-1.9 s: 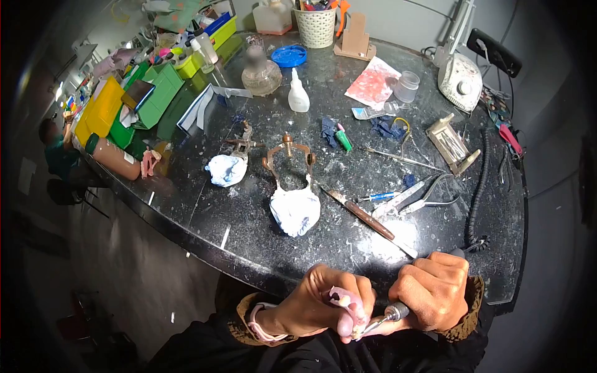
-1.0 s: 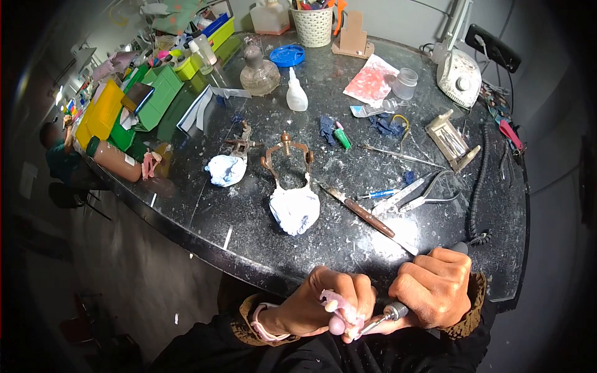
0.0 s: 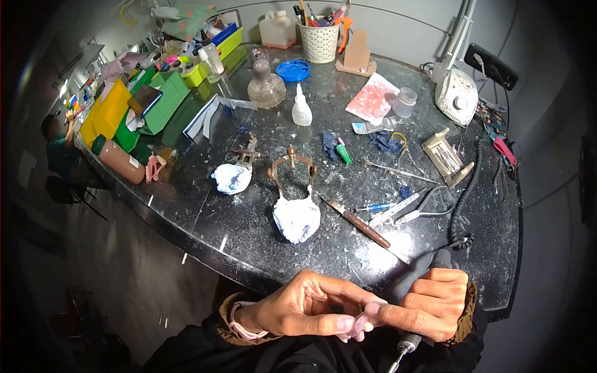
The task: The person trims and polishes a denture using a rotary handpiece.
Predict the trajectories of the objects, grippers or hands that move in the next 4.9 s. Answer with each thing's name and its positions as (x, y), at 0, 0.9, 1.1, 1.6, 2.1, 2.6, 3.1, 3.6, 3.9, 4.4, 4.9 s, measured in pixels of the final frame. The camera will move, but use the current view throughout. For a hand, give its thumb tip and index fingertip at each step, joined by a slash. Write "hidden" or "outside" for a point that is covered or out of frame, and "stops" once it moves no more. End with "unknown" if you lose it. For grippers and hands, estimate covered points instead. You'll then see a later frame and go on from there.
pink partial denture: (357, 325) (345, 302) (353, 301) (367, 302) (370, 301) (371, 296) (370, 293) (374, 292) (375, 292) (377, 294) (380, 297)
rotary handpiece with coiled cord: (412, 338) (412, 317) (410, 328) (413, 322) (418, 318) (405, 298) stops
left hand: (346, 324)/(377, 303) (336, 313)/(323, 292) (345, 311)/(326, 290) (336, 302)/(361, 292) (341, 306)/(362, 301) (350, 324)/(358, 301) (351, 320)/(358, 299) (353, 324)/(357, 300) (353, 321)/(357, 299) (354, 318)/(358, 301) (356, 317)/(356, 303)
right hand: (380, 323)/(371, 303) (365, 324)/(394, 290) (366, 314)/(378, 288) (373, 304)/(382, 285) (368, 320)/(395, 279) (362, 314)/(412, 285) (360, 313)/(407, 287) (358, 312)/(405, 289) (359, 310)/(408, 292) (360, 312)/(409, 289) (362, 308)/(414, 290)

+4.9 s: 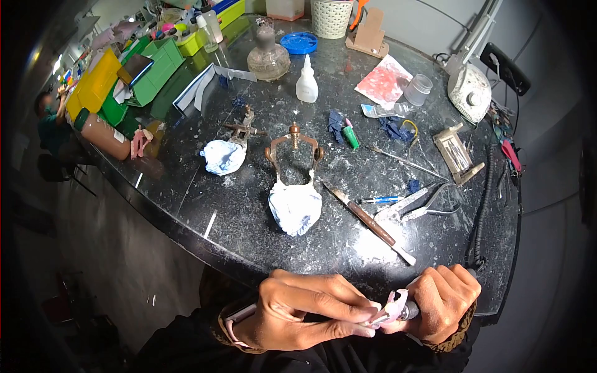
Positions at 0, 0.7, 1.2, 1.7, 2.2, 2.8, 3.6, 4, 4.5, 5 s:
pink partial denture: (392, 309) (389, 304) (380, 301) (387, 300) (376, 310) (322, 322) (330, 320) (327, 324) (328, 325) (329, 319)
rotary handpiece with coiled cord: (410, 310) (410, 308) (439, 318) (417, 344) (424, 349) (394, 313) (375, 305) (373, 307) (373, 312) (371, 317)
left hand: (363, 329)/(365, 315) (360, 327)/(362, 313) (348, 318)/(366, 295) (355, 316)/(375, 305) (328, 312)/(366, 306) (307, 339)/(326, 306) (318, 332)/(342, 307) (316, 335)/(336, 315) (317, 335)/(338, 314) (315, 334)/(335, 309)
right hand: (366, 316)/(422, 298) (366, 314)/(426, 300) (379, 317)/(440, 288) (398, 303)/(399, 300) (376, 316)/(408, 309) (334, 346)/(387, 302) (334, 321)/(381, 296) (335, 321)/(379, 295) (344, 316)/(384, 296) (371, 309)/(386, 296)

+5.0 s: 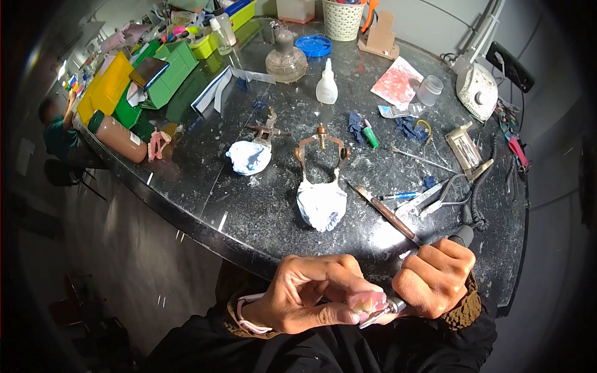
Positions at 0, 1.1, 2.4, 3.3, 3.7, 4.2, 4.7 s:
pink partial denture: (368, 304) (376, 297) (371, 313) (367, 292) (373, 294) (390, 281) (391, 279)
rotary handpiece with coiled cord: (398, 304) (403, 299) (404, 296) (405, 302) (427, 323) (421, 325) (427, 322)
left hand: (355, 320)/(373, 294) (364, 320)/(371, 295) (359, 324)/(382, 300) (349, 292)/(381, 272) (345, 257)/(380, 260) (367, 279)/(364, 267) (369, 289)/(367, 276)
right hand: (397, 297)/(413, 283) (406, 295)/(416, 281) (378, 303)/(410, 282) (363, 322)/(415, 292) (386, 301)/(392, 285) (397, 290)/(405, 286) (396, 290)/(412, 284)

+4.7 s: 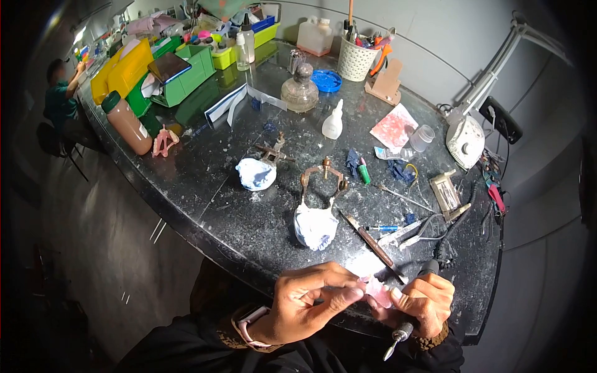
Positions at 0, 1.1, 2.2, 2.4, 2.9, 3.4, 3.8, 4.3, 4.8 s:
pink partial denture: (376, 291) (361, 315) (358, 318) stops
rotary handpiece with coiled cord: (405, 330) (388, 300) (387, 305) (386, 302) (388, 302) (387, 304) (382, 313) (380, 317) (380, 318)
left hand: (358, 297)/(357, 287) (356, 302)/(371, 285) (355, 308)/(370, 288) (352, 306)/(368, 286) (352, 306)/(368, 287) (354, 307)/(372, 286) (356, 310)/(370, 292) (353, 308)/(369, 296) (354, 311)/(364, 301)
right hand: (377, 304)/(393, 296) (353, 311)/(395, 293) (356, 311)/(401, 296) (355, 311)/(403, 295) (355, 309)/(406, 296) (359, 304)/(403, 295) (372, 303)/(399, 298) (391, 301)/(400, 301) (390, 304)/(400, 302)

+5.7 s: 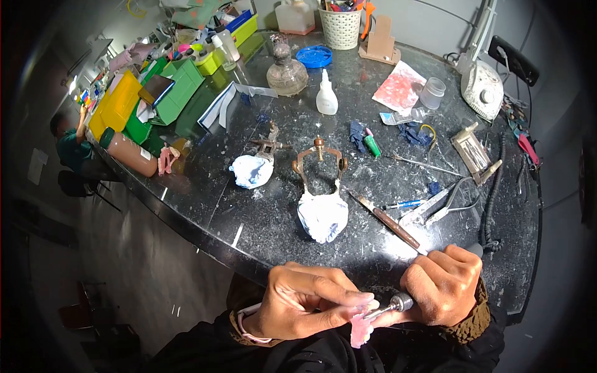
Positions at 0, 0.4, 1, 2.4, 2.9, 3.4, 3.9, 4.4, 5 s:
pink partial denture: (360, 326) (358, 323) (364, 299) (372, 306) (375, 309) (363, 301) (368, 302) (376, 301) (376, 302)
rotary handpiece with coiled cord: (405, 301) (404, 307) (424, 331) (404, 302) (403, 305) (423, 288) (412, 291) (404, 305) (407, 301)
left hand: (354, 311)/(364, 299) (352, 312)/(359, 298) (353, 308)/(330, 305) (350, 332)/(367, 291) (351, 331)/(367, 296) (344, 329)/(368, 280) (353, 332)/(375, 279) (354, 327)/(374, 283) (355, 325)/(372, 283)
right hand: (369, 308)/(425, 295) (373, 309)/(426, 289) (377, 310)/(393, 279) (369, 309)/(416, 291) (371, 305)/(417, 293) (378, 314)/(429, 270) (369, 313)/(428, 281) (371, 307)/(415, 289) (375, 302)/(418, 286)

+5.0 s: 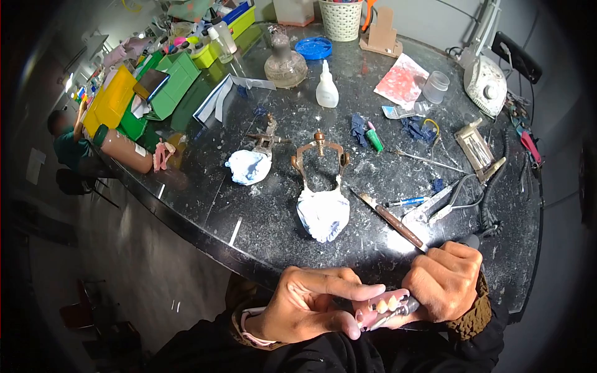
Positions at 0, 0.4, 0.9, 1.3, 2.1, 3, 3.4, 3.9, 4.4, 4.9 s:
pink partial denture: (381, 307) (377, 305) (375, 304) (375, 302) (372, 296) (368, 299) (368, 298) (368, 304) stops
rotary handpiece with coiled cord: (411, 304) (408, 301) (403, 305) (403, 307) (406, 294) (411, 290) (411, 288) (409, 290) stops
left hand: (357, 330)/(376, 288) (358, 331)/(374, 289) (358, 328)/(372, 293) (359, 328)/(372, 289) (361, 325)/(374, 273) (358, 328)/(370, 269) (354, 324)/(363, 274) (356, 335)/(370, 273) stops

